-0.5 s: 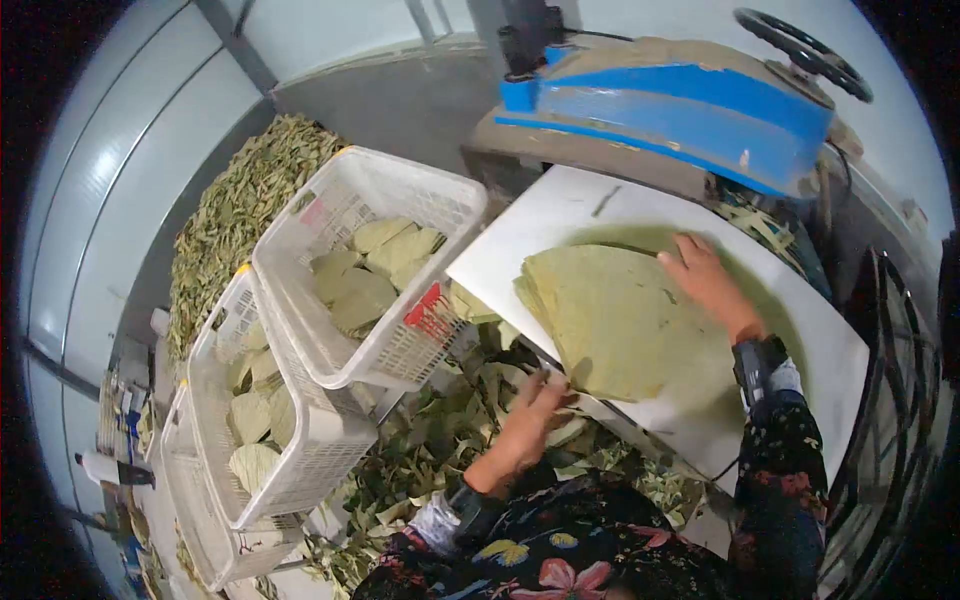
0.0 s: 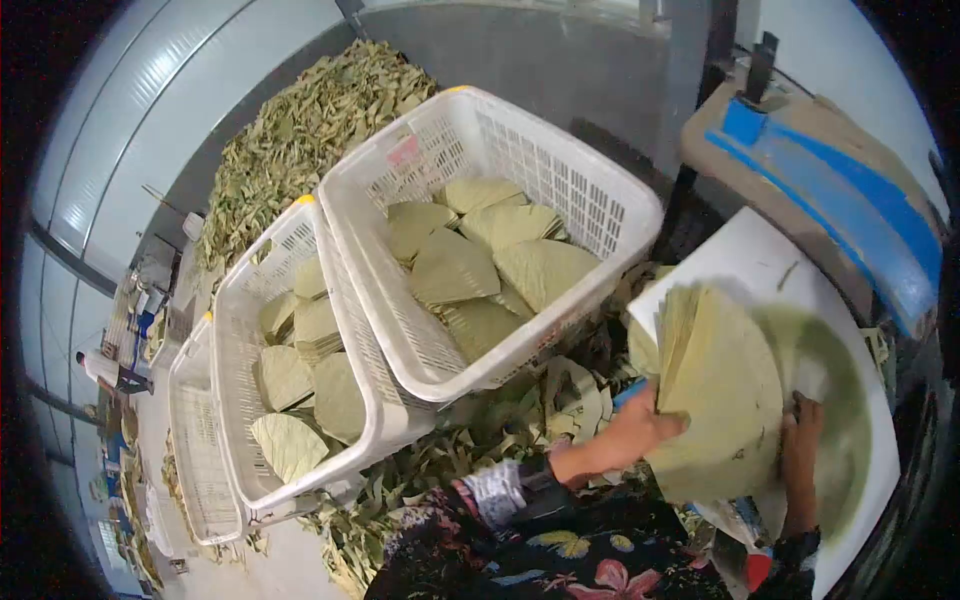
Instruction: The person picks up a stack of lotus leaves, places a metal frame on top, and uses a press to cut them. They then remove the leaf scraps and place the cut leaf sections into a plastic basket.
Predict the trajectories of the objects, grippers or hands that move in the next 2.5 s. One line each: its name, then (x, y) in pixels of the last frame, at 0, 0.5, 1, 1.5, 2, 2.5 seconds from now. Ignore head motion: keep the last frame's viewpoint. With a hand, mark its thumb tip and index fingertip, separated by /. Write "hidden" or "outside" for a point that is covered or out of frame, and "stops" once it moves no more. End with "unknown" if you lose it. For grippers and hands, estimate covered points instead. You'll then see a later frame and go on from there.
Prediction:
stack of cut fan-shaped lotus leaves: (720, 393) (472, 235) (579, 271) hidden hidden hidden
left hand: (684, 418)/(683, 383) (452, 278)/(452, 262) (619, 348)/(632, 317) outside outside outside
right hand: (787, 420)/(795, 397) (791, 417)/(800, 399) (721, 450)/(740, 427) outside outside outside

